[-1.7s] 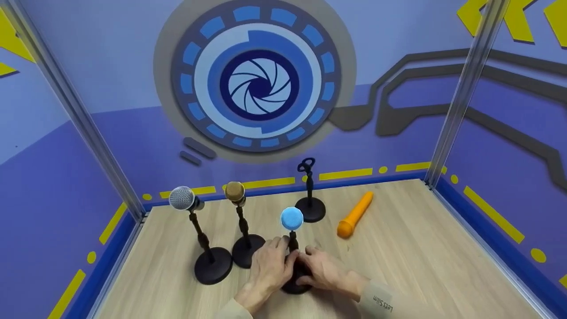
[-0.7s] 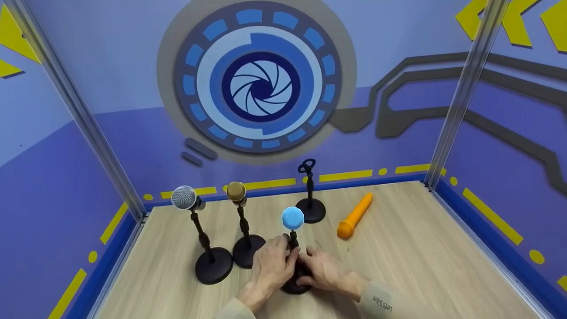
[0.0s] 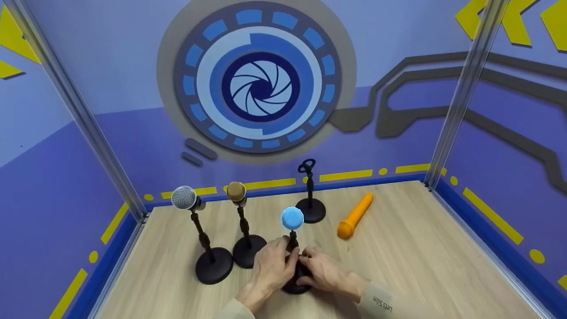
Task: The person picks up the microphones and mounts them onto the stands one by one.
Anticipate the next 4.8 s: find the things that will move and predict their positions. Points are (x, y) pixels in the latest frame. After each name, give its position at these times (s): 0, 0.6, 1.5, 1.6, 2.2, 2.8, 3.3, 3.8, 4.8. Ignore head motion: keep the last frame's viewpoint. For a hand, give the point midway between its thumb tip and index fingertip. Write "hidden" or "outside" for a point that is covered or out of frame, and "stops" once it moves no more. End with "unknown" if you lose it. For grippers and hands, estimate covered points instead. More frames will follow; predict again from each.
left hand: (297, 251) (298, 249) (301, 240) (301, 240) (301, 238) (301, 232) (300, 223) stops
right hand: (300, 273) (300, 272) (297, 252) stops

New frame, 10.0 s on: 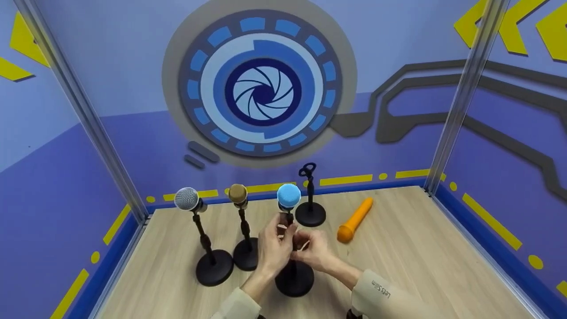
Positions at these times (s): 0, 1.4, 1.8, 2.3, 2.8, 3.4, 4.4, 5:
left hand: (298, 227) (299, 226) (298, 233) (293, 252) (291, 268) (294, 272) (294, 270) (290, 262)
right hand: (292, 252) (291, 253) (298, 253) (301, 260) (305, 271) (302, 276) (301, 273) (296, 263)

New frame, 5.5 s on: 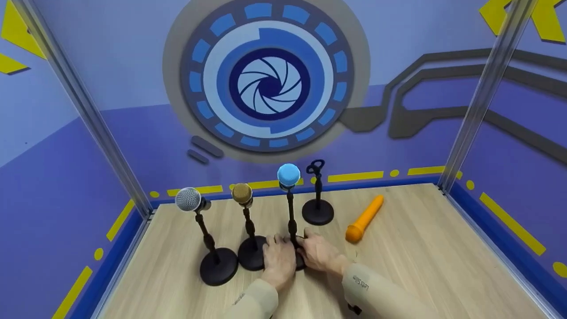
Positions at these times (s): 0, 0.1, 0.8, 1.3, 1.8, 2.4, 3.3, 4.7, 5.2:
black microphone stand with clip: (318, 195) (318, 195) (318, 195) (318, 195) (318, 195) (318, 195) (318, 195) (321, 195) (329, 203)
left hand: (291, 248) (291, 245) (291, 239) (290, 243) (299, 242) (319, 224) (323, 194) (324, 191) (331, 198)
right hand: (299, 249) (299, 247) (299, 240) (299, 242) (306, 245) (342, 230) (364, 226) (362, 227) (360, 214)

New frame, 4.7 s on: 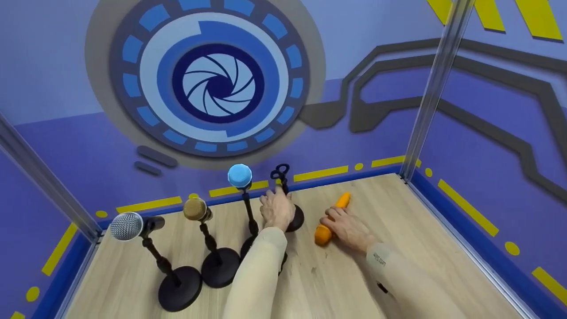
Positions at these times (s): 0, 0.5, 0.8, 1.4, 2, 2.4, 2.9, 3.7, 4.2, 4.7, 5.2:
orange microphone: (332, 219) (329, 210) (326, 203) (325, 204) (317, 208) (305, 214) (295, 227) stops
black microphone stand with clip: (286, 198) (295, 205) (299, 213) (302, 233) (300, 255) (299, 261) stops
left hand: (289, 193) (296, 199) (300, 206) (304, 227) (302, 253) (301, 260) stops
right hand: (330, 226) (326, 214) (328, 207) (324, 210) (313, 212) (302, 218) (292, 229) (290, 234) (291, 236) (292, 237) (298, 238)

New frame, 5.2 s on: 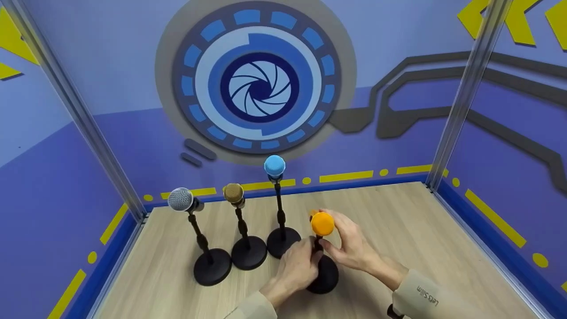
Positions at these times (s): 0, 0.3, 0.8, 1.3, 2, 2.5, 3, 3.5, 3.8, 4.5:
right hand: (323, 228) (328, 236) (330, 263) (323, 266) stops

